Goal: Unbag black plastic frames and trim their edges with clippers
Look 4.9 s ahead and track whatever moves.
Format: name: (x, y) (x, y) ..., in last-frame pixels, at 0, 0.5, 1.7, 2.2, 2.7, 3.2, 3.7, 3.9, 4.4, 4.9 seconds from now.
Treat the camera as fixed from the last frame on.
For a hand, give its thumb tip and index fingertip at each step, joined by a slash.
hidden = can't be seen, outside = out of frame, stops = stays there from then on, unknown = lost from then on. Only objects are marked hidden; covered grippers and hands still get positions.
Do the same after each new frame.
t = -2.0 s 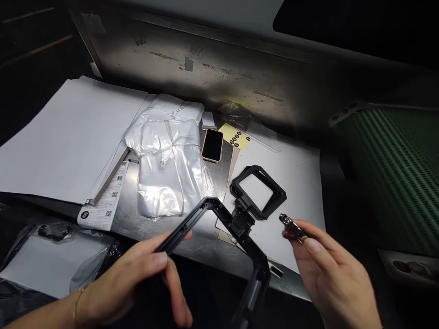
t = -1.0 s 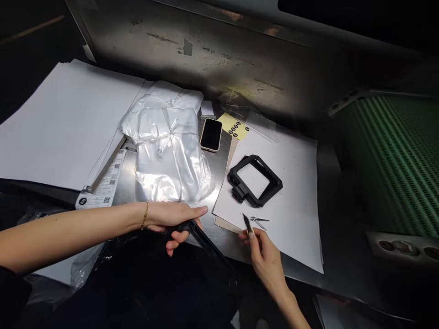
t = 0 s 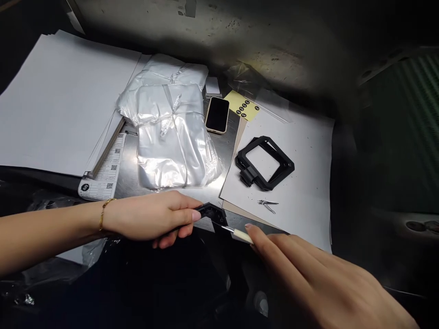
black plastic frame: (209, 251) (206, 255) (206, 254) (207, 254) (206, 255) (200, 250) (196, 251) (194, 249) (193, 247) (195, 246)
cream utility knife: (244, 237) (237, 233) hidden (235, 236) (233, 239) (228, 238) (229, 260) (220, 255) (226, 256) (227, 241)
left hand: (205, 213)/(188, 233) (203, 213)/(185, 236) (201, 215)/(180, 237) (202, 215)/(181, 237) (202, 217)/(187, 236) (194, 213)/(176, 234) (195, 212)/(177, 234) (192, 211)/(173, 233) stops
right hand: (271, 259)/(248, 239) (276, 257)/(236, 229) unknown

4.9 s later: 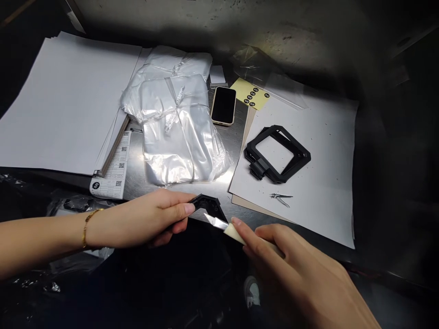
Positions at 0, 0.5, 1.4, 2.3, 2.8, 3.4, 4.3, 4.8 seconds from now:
black plastic frame: (206, 242) (206, 243) (206, 243) (205, 241) (206, 241) (202, 240) (206, 232) (206, 231)
cream utility knife: (239, 237) (238, 230) (240, 230) (235, 227) (236, 226) (256, 230) (278, 208) (278, 208)
left hand: (199, 206)/(181, 227) (202, 206)/(183, 228) (202, 205)/(183, 225) (202, 201)/(185, 222) (202, 203)/(186, 222) (198, 198)/(183, 216) (208, 201)/(201, 218) (211, 201)/(195, 220)
right hand: (267, 257)/(236, 219) (263, 248)/(235, 217) (274, 251)/(239, 218) (261, 241)/(234, 215) (276, 250)/(230, 215) (265, 228)/(245, 214) (218, 206)/(212, 209) (217, 206)/(212, 210)

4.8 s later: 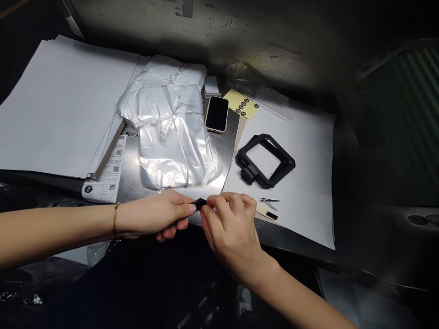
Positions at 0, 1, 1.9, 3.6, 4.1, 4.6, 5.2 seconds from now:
black plastic frame: (199, 233) (208, 234) (213, 234) hidden hidden (211, 247) (234, 295)
clear plastic bag: hidden hidden hidden (179, 157) (209, 201) (333, 287) outside
right hand: (209, 210)/(204, 213) (220, 213)/(215, 215) (224, 229)/(225, 240) (225, 147)/(224, 146) (218, 245)/(217, 243) (382, 325)/(354, 324) outside

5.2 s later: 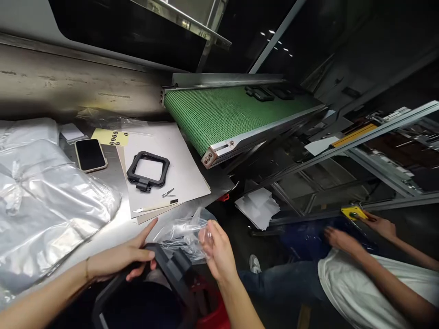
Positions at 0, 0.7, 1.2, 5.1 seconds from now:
black plastic frame: (147, 288) (145, 264) hidden hidden
black plastic frame: (148, 170) (148, 170) (148, 170) (131, 192)
clear plastic bag: (184, 238) (197, 266) (172, 259) hidden
left hand: (155, 250)/(155, 220) (159, 243)/(152, 267) unknown

